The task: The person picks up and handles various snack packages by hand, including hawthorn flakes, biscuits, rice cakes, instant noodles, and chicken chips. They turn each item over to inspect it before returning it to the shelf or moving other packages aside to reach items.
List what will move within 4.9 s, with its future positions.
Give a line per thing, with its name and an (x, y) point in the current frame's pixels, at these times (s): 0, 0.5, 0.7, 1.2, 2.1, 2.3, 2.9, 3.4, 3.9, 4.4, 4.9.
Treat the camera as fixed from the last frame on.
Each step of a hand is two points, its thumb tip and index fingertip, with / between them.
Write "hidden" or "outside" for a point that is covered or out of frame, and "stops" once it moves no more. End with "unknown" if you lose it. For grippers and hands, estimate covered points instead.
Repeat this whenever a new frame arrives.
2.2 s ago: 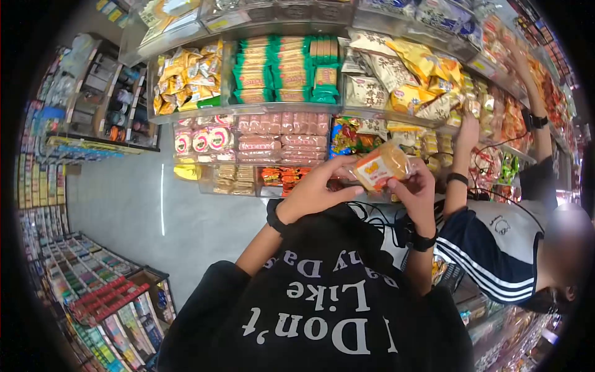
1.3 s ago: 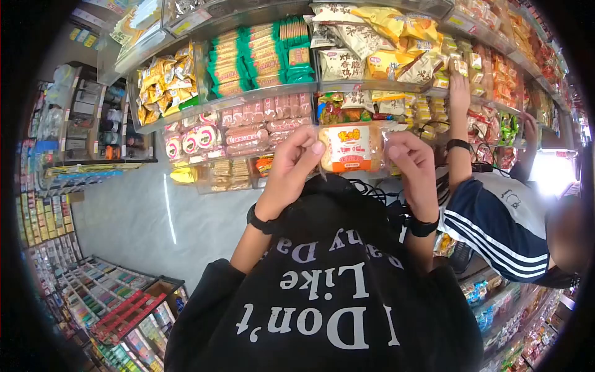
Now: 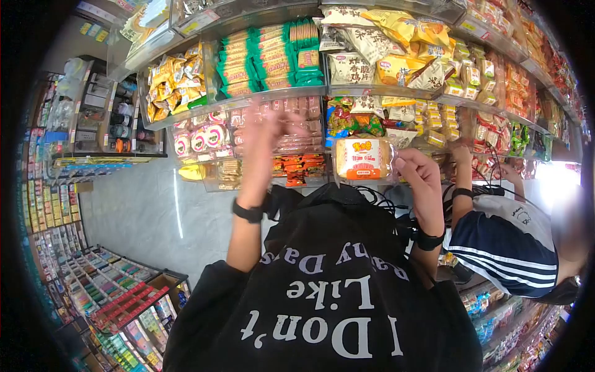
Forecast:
orange-label clear-wrapped cake: (363, 159) (364, 157) (361, 155) (360, 149) (353, 143) (353, 150) (356, 155) (352, 159) (351, 162) (362, 145) (363, 154)
left hand: (273, 113)/(265, 97) (282, 114)/(264, 97) (301, 126)/(293, 103) (198, 53)/(172, 58) (339, 138)/(341, 123) (341, 146)/(343, 131) (343, 149)/(346, 136) (338, 150)/(342, 140) (335, 151)/(340, 139) (334, 156)/(338, 168) (340, 167)/(347, 167)
right hand: (399, 163)/(392, 158) (398, 161)/(391, 156) (392, 158)/(385, 153) (392, 152)/(385, 148) (382, 141)/(376, 140) (383, 141)/(377, 141) (386, 147)/(381, 140) (387, 149)/(379, 144) (385, 149)/(378, 145) (397, 146)/(391, 142) (395, 159)/(390, 153)

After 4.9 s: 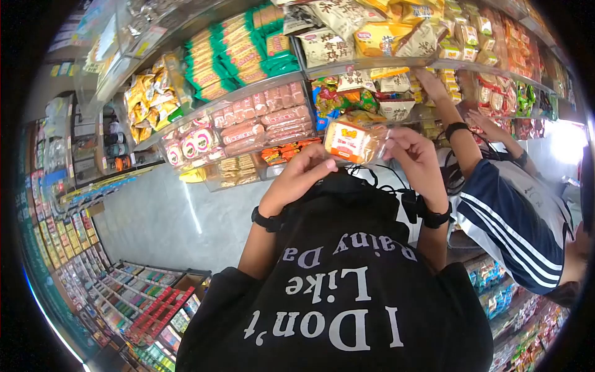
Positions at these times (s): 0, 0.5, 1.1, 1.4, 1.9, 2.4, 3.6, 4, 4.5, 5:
orange-label clear-wrapped cake: (352, 142) (355, 162) (346, 153) hidden hidden hidden hidden hidden hidden hidden
yellow chicken chips bag: (382, 6) (382, 6) (382, 6) (382, 6) (382, 6) outside (337, 107) (350, 120) (352, 123) (352, 131)
left hand: (329, 161)/(337, 158) (349, 165)/(349, 157) (338, 164)/(334, 147) (308, 163)/(298, 152) (309, 143)/(303, 135) (301, 138)/(300, 132) (325, 133)/(327, 101) (325, 161)/(336, 113) (328, 151)/(338, 110) (331, 133)/(341, 114)
right hand: (389, 144)/(383, 137) (380, 158)/(380, 138) (367, 146)/(361, 143) (365, 149)/(362, 144) (369, 134)/(369, 128) outside (388, 113)/(392, 88) (367, 122)/(357, 107) (366, 128)/(361, 112) (361, 143)/(356, 132)

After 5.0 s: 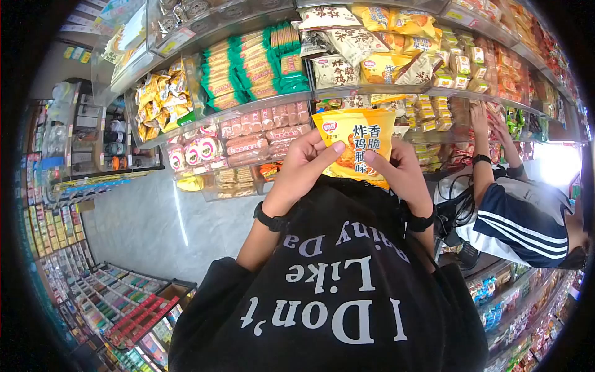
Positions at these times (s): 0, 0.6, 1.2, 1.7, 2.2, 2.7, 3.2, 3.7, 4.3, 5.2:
yellow chicken chips bag: (357, 145) (354, 149) (353, 149) (336, 173) (332, 162) (350, 128) (387, 27) (394, 33) (394, 33) hidden
left hand: (340, 145)/(348, 130) (338, 147)/(345, 135) (336, 144)/(345, 136) (326, 177)/(330, 165) (324, 170)/(326, 156) (322, 151)/(322, 135) (282, 150)/(285, 143) (220, 156)/(220, 151) (150, 135)/(140, 131) (159, 122)/(143, 117)
right hand: (364, 155)/(360, 147) (362, 156)/(356, 153) (362, 154)/(355, 152) (346, 182)/(338, 179) (342, 185)/(337, 161) (357, 142)/(356, 125) (401, 29)/(407, 31) (352, 72)/(356, 69) (172, 116)/(169, 103) (184, 106)/(174, 96)

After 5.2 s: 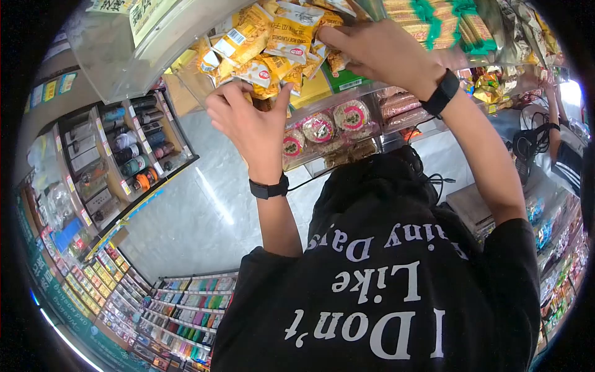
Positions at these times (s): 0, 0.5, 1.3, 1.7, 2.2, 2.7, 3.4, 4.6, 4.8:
small yellow-and-white snack packet: (293, 33) (290, 29) (290, 29) (289, 33) (291, 35) (291, 35) (305, 38) hidden hidden
left hand: (288, 90)/(247, 88) (288, 89)/(248, 89) (289, 86)/(250, 92) (288, 85)/(252, 92) (288, 85)/(251, 92) (284, 88)/(250, 92) (287, 86)/(250, 94) (296, 89)/(264, 95) (381, 84)/(357, 83)
right hand: (349, 57)/(330, 37) (351, 38)/(333, 16) (351, 36)/(338, 17) (351, 37)/(338, 19) (347, 39)/(339, 22) (352, 52)/(338, 39) (367, 89)/(354, 75) (531, 125)/(532, 121) (548, 93)/(555, 85)

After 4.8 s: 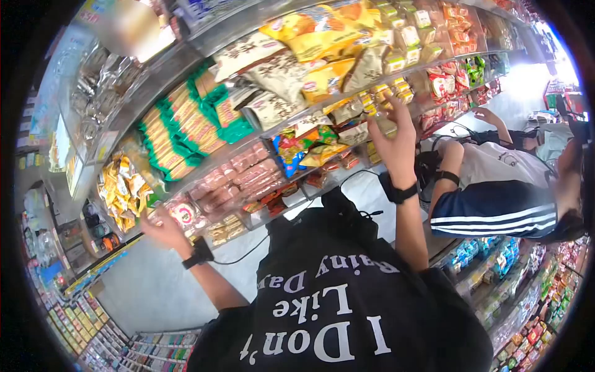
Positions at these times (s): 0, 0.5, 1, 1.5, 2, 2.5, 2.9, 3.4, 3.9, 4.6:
cream chicken chips bag: (367, 68) (370, 66) (392, 76) (360, 155) (360, 155) (356, 166) (355, 167) (355, 168) (359, 168) (362, 161)
left hand: (158, 205)/(144, 209) (226, 193)/(207, 190) (254, 180)/(242, 172) (360, 168)/(346, 140) (356, 166)/(350, 144) (361, 179)/(345, 154) (360, 179)/(345, 157) (363, 180)/(347, 154) (363, 177)/(348, 151) (367, 169)/(352, 142)
right hand: (371, 120)/(388, 98) (357, 75)/(389, 57) (385, 89)/(415, 63) (376, 175)/(371, 130) (379, 173)/(370, 153) (378, 184)/(368, 165) (378, 183)/(368, 165) (378, 180)/(369, 169) (384, 174)/(371, 168) (388, 166)/(377, 164)

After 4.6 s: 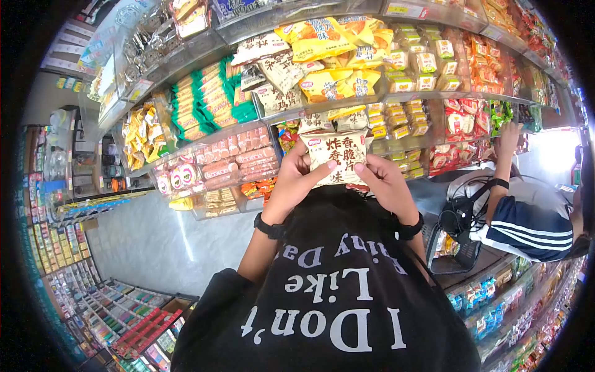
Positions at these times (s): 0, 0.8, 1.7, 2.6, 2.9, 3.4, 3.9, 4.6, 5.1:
cream chicken chips bag: (336, 159) (375, 76) (366, 82) stops
green-label clear-wrapped cake: hidden hidden (409, 76) (420, 67) (433, 107) (384, 150) (375, 158) (395, 120) (403, 78)
left hand: (333, 163)/(328, 138) (377, 107)/(348, 72) (372, 122)/(357, 83) (353, 132)/(340, 105) (357, 144)/(349, 119) (367, 148)/(366, 150) (359, 154)/(360, 158) (378, 146)/(374, 133) (338, 157)/(337, 150)
right hand: (356, 167)/(349, 165) (386, 84)/(396, 77) (391, 96)/(397, 83) (423, 73)/(435, 72) (443, 106)/(446, 105) (408, 143)/(403, 136) (386, 161)/(380, 153) (405, 136)/(403, 111) (403, 88)/(406, 65)

